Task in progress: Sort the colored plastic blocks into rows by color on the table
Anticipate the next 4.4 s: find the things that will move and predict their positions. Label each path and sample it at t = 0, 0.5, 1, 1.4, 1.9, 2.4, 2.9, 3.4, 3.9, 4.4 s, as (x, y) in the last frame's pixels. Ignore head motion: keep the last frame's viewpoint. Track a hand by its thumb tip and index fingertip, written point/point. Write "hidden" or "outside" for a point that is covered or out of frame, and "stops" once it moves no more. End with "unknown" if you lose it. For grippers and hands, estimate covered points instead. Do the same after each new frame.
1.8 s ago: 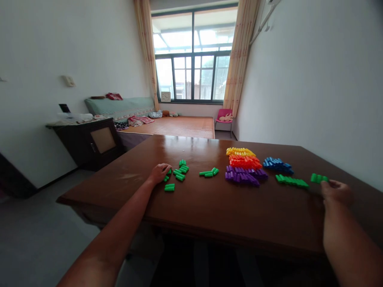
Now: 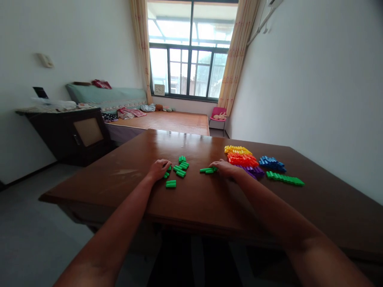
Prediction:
green plastic block: (214, 169) (259, 153) (277, 173) (278, 173) (278, 173) hidden hidden hidden hidden hidden
green plastic block: (206, 171) (206, 171) (206, 171) (206, 171) (191, 166) (270, 156) (285, 175) hidden hidden hidden
green plastic block: (182, 159) (182, 159) (182, 159) (182, 159) (182, 159) (182, 159) (182, 159) (182, 159) (191, 153) (296, 172)
left hand: (171, 163)/(172, 167) (171, 162)/(171, 166) (171, 162)/(171, 165) (171, 163)/(172, 167) (183, 168)/(186, 162) (176, 161)/(178, 158) (174, 163)/(175, 162) (168, 162)/(170, 163) (167, 161)/(170, 163) (172, 161)/(172, 163)
right hand: (216, 171)/(208, 167) (257, 158)/(260, 156) (277, 170)/(279, 170) (217, 171)/(212, 167) (194, 170)/(190, 165) (266, 158)/(270, 157) (289, 167)/(290, 169) (193, 162)/(194, 160) (191, 154)/(193, 152) (291, 166)/(294, 169)

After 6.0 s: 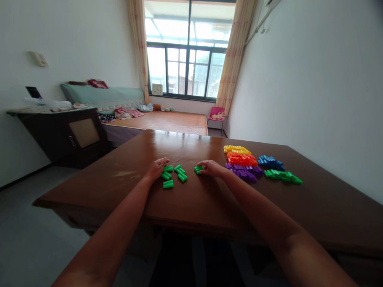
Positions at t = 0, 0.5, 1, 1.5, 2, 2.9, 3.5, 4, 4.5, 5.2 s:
green plastic block: (199, 169) (278, 160) (294, 175) hidden hidden hidden hidden hidden hidden hidden
green plastic block: (168, 169) (168, 169) (168, 169) (168, 169) (168, 169) (174, 163) (172, 162) (173, 161) (196, 159) (291, 180)
green plastic block: hidden hidden hidden hidden hidden (257, 170) (276, 182) stops
left hand: (167, 158)/(169, 162) (169, 159)/(169, 163) (168, 160)/(169, 163) (168, 158)/(171, 163) (163, 156)/(167, 161) (173, 165)/(173, 161) (171, 164)/(170, 160) (173, 164)/(170, 160) (197, 162)/(194, 156) (213, 166)/(212, 161)
right hand: (200, 173)/(198, 167) (275, 159)/(278, 160) (298, 169)/(302, 177) (218, 165)/(216, 163) (171, 172)/(164, 167) (253, 174)/(254, 171) (294, 172)/(296, 175) (301, 175)/(301, 176) (293, 166)/(289, 166) (289, 177)/(290, 180)

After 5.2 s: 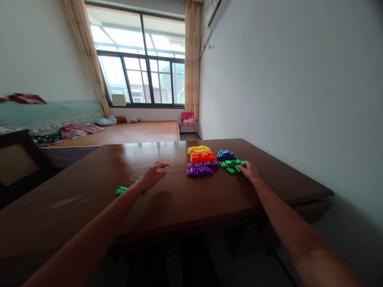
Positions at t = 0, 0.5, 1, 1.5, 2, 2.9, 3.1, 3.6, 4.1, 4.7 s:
green plastic block: (239, 167) (235, 171) (234, 173) stops
green plastic block: (124, 200) (124, 200) (132, 196) (135, 194) (134, 192) (141, 189) (134, 191) (132, 193) (129, 194) (136, 190)
green plastic block: (142, 189) (142, 189) (142, 189) (142, 189) (150, 184) (151, 181) (144, 184) stops
green plastic block: (144, 181) (144, 181) (144, 181) (152, 175) (157, 173) (157, 173) (156, 174) (154, 177) (155, 179) (159, 176)
left hand: (169, 171)/(170, 167) (100, 196)/(105, 191) (130, 200)/(135, 187) (135, 189)/(140, 185) (138, 198)/(142, 186) (144, 192)/(148, 183) (139, 196)/(139, 181) (137, 197)/(137, 186) (132, 203)/(134, 188) (142, 196)/(139, 184)
right hand: (238, 165)/(240, 167) (231, 170)/(236, 169) (157, 187)/(156, 185) (153, 177)/(151, 175) (158, 187)/(160, 182) (158, 185)/(157, 179) (155, 174)/(156, 173) (156, 181)/(147, 178) (153, 172)/(154, 171) (164, 172)/(160, 170)

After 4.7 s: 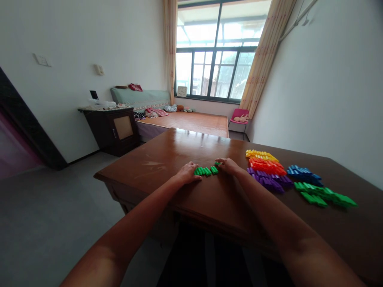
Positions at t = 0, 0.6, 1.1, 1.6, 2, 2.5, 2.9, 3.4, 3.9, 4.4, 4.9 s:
green plastic block: (197, 171) (207, 173) (207, 173) (207, 173) (200, 169) (231, 174) (280, 193) (301, 196) hidden hidden hidden
green plastic block: (208, 171) (214, 174) (219, 173) stops
green plastic block: (216, 167) (220, 171) (223, 173) (222, 172) (251, 172) (333, 200) (345, 204) hidden hidden hidden hidden
left hand: (202, 179)/(199, 167) (213, 180)/(210, 169) (210, 180)/(209, 169) (209, 179)/(208, 170) (202, 173)/(202, 167) (233, 180)/(234, 171) (284, 201)/(289, 188) (308, 206)/(306, 194) (326, 197)/(317, 184) (228, 164)/(227, 165) (224, 179)/(226, 175)
right hand: (221, 165)/(216, 161) (218, 180)/(214, 169) (225, 181)/(220, 167) (218, 179)/(215, 171) (250, 178)/(247, 168) (337, 206)/(331, 199) (290, 193)/(284, 189) (349, 211)/(345, 205) (354, 212)/(341, 202) (358, 206)/(350, 198) (228, 181)/(227, 178)

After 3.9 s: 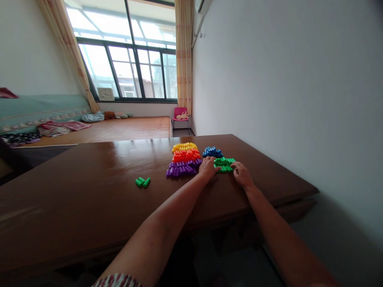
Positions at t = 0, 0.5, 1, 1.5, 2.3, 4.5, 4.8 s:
green plastic block: (139, 182) (139, 182) (141, 186) (152, 178) (212, 164) hidden hidden
green plastic block: (147, 183) (147, 183) (151, 185) (216, 167) hidden hidden hidden
pile of green blocks: (224, 164) (224, 164) (224, 164) (224, 164) (224, 164) (224, 164) (212, 165)
left hand: (220, 168)/(216, 160) (143, 172)/(145, 172) (140, 191)/(144, 184) (151, 183)/(154, 178) (215, 166)/(214, 161) (159, 171)/(161, 161) (180, 182)/(186, 165)
right hand: (236, 171)/(230, 167) (234, 167)/(232, 163) (146, 190)/(146, 187) (212, 170)/(212, 168) (236, 160)/(234, 161) unknown

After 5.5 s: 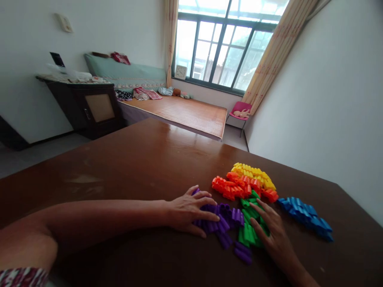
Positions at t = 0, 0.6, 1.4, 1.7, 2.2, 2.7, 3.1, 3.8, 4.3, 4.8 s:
pile of green blocks: (251, 222) (185, 193) (160, 169) stops
pile of purple blocks: (217, 219) (164, 193) (142, 175) (126, 168) stops
pile of orange blocks: (241, 187) (241, 187) (241, 187) (241, 187) (241, 187) (235, 189) (207, 190) (185, 194) stops
pile of yellow blocks: (254, 175) (254, 175) (254, 175) (254, 175) (267, 182) (224, 161) (205, 159) (180, 158) (169, 157) (169, 157)
pile of blue blocks: (306, 216) (306, 216) (306, 216) (306, 216) (298, 209) (268, 203) (234, 192) (203, 187) stops
left hand: (207, 241)/(221, 223) (155, 203)/(164, 187) (141, 162)/(147, 154) (191, 161)/(197, 154) (288, 179)/(284, 179) (259, 188)/(255, 185) (216, 183)/(221, 177) (179, 164)/(186, 160) (147, 156)/(152, 151) (166, 261)/(190, 220)
right hand: (252, 222)/(251, 206) (185, 188)/(185, 178) (214, 161)/(205, 153) unknown

